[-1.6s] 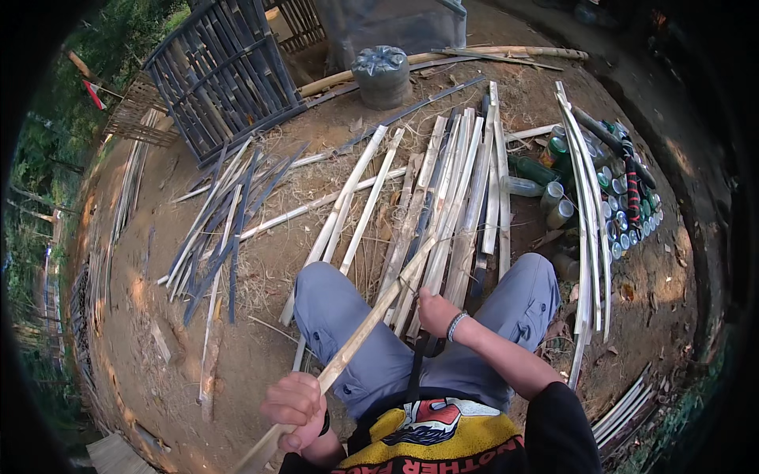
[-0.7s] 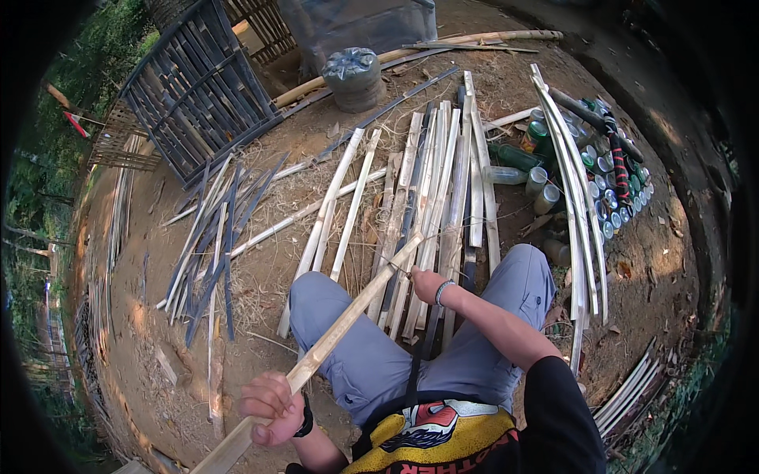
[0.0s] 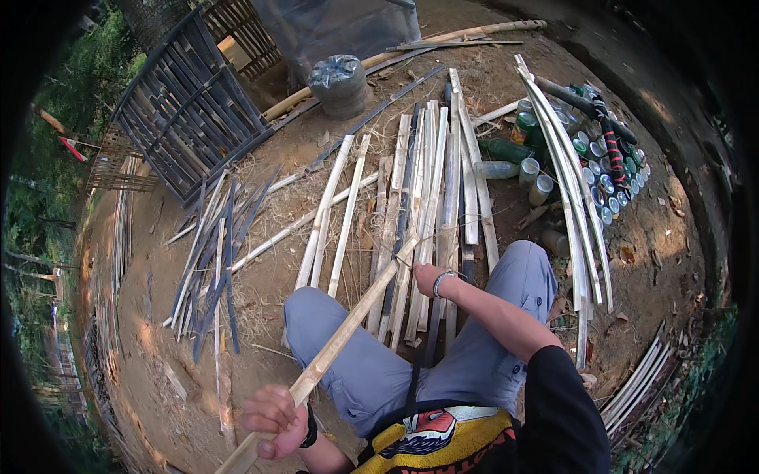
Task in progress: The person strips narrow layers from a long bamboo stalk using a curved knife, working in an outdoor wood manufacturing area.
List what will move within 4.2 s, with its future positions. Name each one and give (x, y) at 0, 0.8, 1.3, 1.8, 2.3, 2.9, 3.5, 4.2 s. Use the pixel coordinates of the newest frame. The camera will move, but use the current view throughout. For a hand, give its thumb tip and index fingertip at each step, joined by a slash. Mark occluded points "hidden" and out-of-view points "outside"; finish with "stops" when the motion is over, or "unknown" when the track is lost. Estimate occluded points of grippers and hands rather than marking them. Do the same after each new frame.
long pale bamboo strip: (325, 358) (341, 346) (293, 351) (269, 361) (269, 358) (275, 363) (284, 370) (286, 374)
curved knife with yellow handle: (409, 268) (441, 243) (426, 259) stops
black smartphone: hidden hidden hidden hidden (513, 389) (534, 379) (422, 346) (429, 342)
left hand: (268, 446)/(278, 432) (263, 425)/(278, 418) (223, 402)/(249, 398) (216, 393)/(242, 391) (215, 392)/(239, 389) (220, 403)/(246, 398) (226, 411)/(251, 406) (227, 415)/(254, 409)
right hand: (423, 279)/(421, 270) (442, 265)/(447, 250) (499, 400)/(510, 400) (478, 392)/(470, 378) (519, 397)/(526, 384) (554, 395)/(519, 369) (426, 369)/(400, 338) (438, 363)/(407, 334)

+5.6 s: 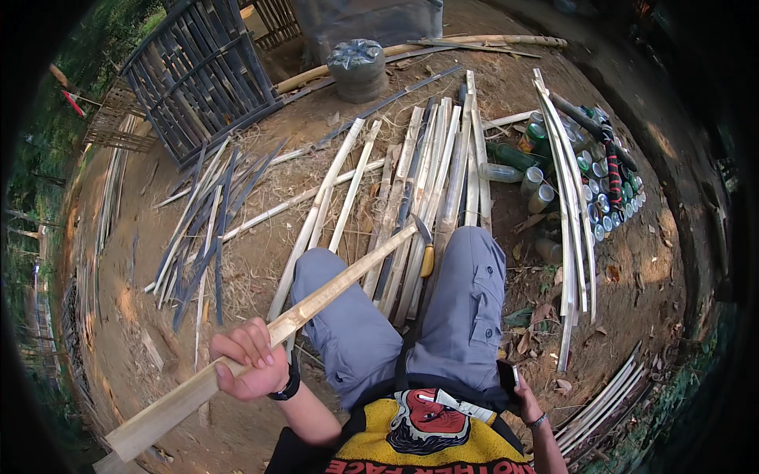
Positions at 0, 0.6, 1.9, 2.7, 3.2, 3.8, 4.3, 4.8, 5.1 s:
long pale bamboo strip: (282, 327) hidden (268, 326) (284, 289) (299, 273) (341, 322) (338, 324) (325, 327) (322, 327)
curved knife with yellow handle: (428, 245) (428, 245) (428, 245) (423, 245) (437, 218) (399, 269) (375, 301) (355, 317) (358, 317)
black smartphone: (508, 382) (482, 383) hidden hidden hidden hidden hidden hidden hidden
right hand: (514, 391)/(509, 370) (494, 397)/(483, 361) (481, 374)/(487, 357) (414, 260)/(426, 253) (439, 230)/(447, 238) (402, 281)/(411, 280) (392, 309)/(399, 301) (371, 329)/(381, 320) (373, 327)/(384, 323)

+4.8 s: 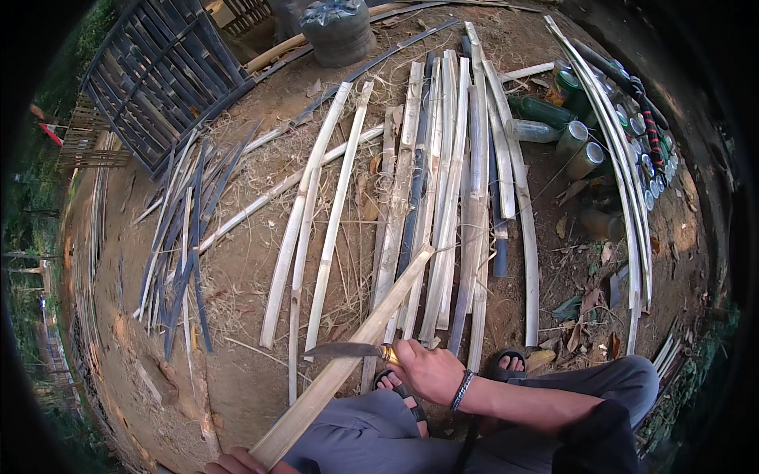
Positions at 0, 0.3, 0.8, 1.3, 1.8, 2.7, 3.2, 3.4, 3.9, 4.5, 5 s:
curved knife with yellow handle: (370, 351) (370, 341) (401, 312) (389, 334) (400, 317) (399, 321) (413, 305) (401, 317) (405, 316) (407, 310) (424, 292)
right hand: (395, 362)/(408, 347) (396, 356)/(411, 349) (408, 335)/(421, 332) (400, 346)/(414, 340) (408, 340)/(421, 335) (407, 341)/(421, 337) (418, 328)/(431, 324) (412, 335)/(426, 329) (412, 336)/(426, 331) (415, 330)/(429, 326) (427, 310)/(439, 308)

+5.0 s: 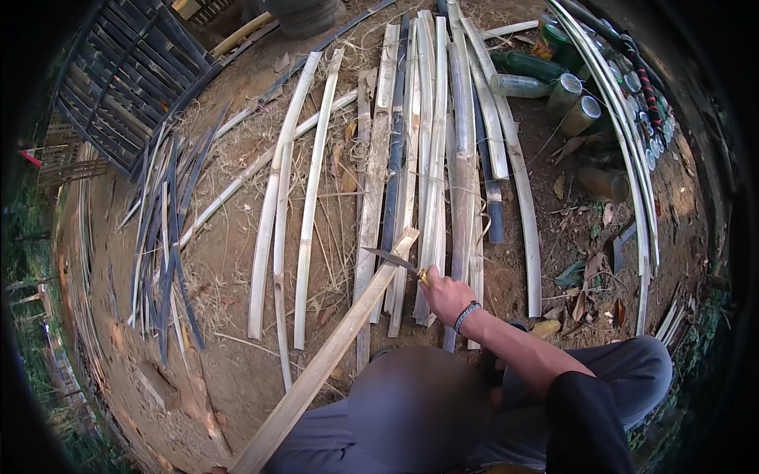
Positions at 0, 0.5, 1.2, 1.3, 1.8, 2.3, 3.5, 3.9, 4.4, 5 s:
long pale bamboo strip: (312, 379) (314, 378) (313, 384) (313, 385) (315, 386) (320, 400) (283, 407) (340, 393) (347, 400) (358, 403)
curved knife with yellow handle: (409, 268) (402, 282) (417, 262) (400, 287) (417, 277) (413, 327) (381, 291) (392, 329) (422, 266) (407, 300)
right hand: (419, 285)/(432, 282) (419, 292)/(431, 286) (415, 285)/(430, 283) (415, 299)/(429, 295) (420, 296)/(432, 291) (440, 349)/(447, 319) (411, 312)/(419, 300) (421, 334)/(426, 318) (437, 302)/(445, 291) (438, 317)/(441, 300)

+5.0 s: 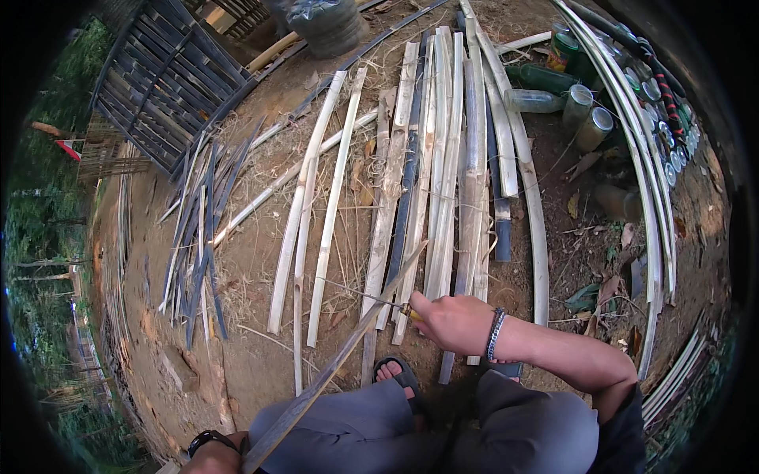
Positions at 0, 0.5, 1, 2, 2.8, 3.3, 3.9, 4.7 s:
long pale bamboo strip: (320, 383) (340, 386) (336, 392) (332, 382) (334, 376) (331, 379) (328, 374) (335, 371)
curved knife with yellow handle: (397, 307) (397, 330) (396, 319) (417, 278) (404, 289) (427, 275) (409, 281) (434, 260)
right hand: (424, 326)/(429, 310) (423, 347)/(429, 332) (429, 342)/(430, 327) (429, 307)/(439, 296) (424, 308)/(433, 299) (435, 304)/(440, 292) (437, 299)/(439, 289) (451, 276)/(452, 272)

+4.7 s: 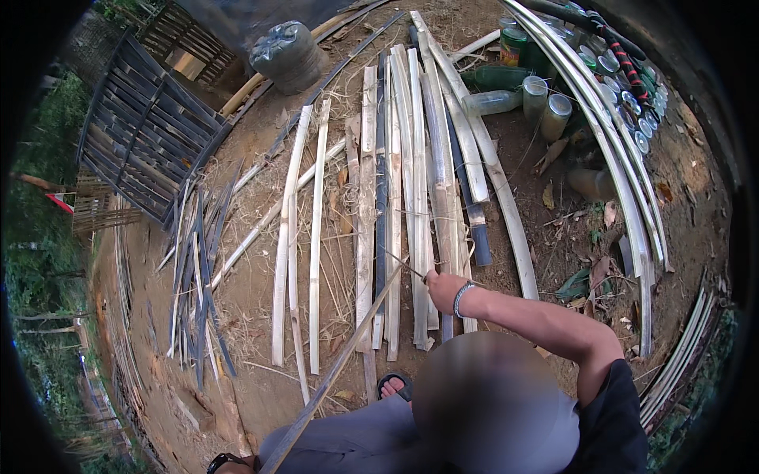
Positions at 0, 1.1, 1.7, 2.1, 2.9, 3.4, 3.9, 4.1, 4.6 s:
long pale bamboo strip: (323, 389) (262, 377) (236, 374) (237, 360) (257, 383) (259, 380) (264, 373) (263, 367) (267, 359)
curved knife with yellow handle: (417, 274) (412, 299) (396, 310) (398, 294) (383, 298) (366, 309) (362, 316) (389, 280) (399, 269)
left hand: outside (129, 433)/(163, 443) (128, 448)/(125, 413) (135, 443)/(148, 420) (155, 438)/(199, 445) (155, 428)/(199, 442) (154, 430)/(196, 442) (151, 419)/(191, 434) (149, 418)/(188, 433)
right hand: (437, 287)/(437, 282) (420, 319)/(432, 308) (407, 329)/(414, 317) (404, 316)/(411, 302) (391, 323)/(404, 314) (384, 322)/(398, 314) (383, 323)/(398, 314) (394, 301)/(408, 296) (401, 294)/(413, 289)

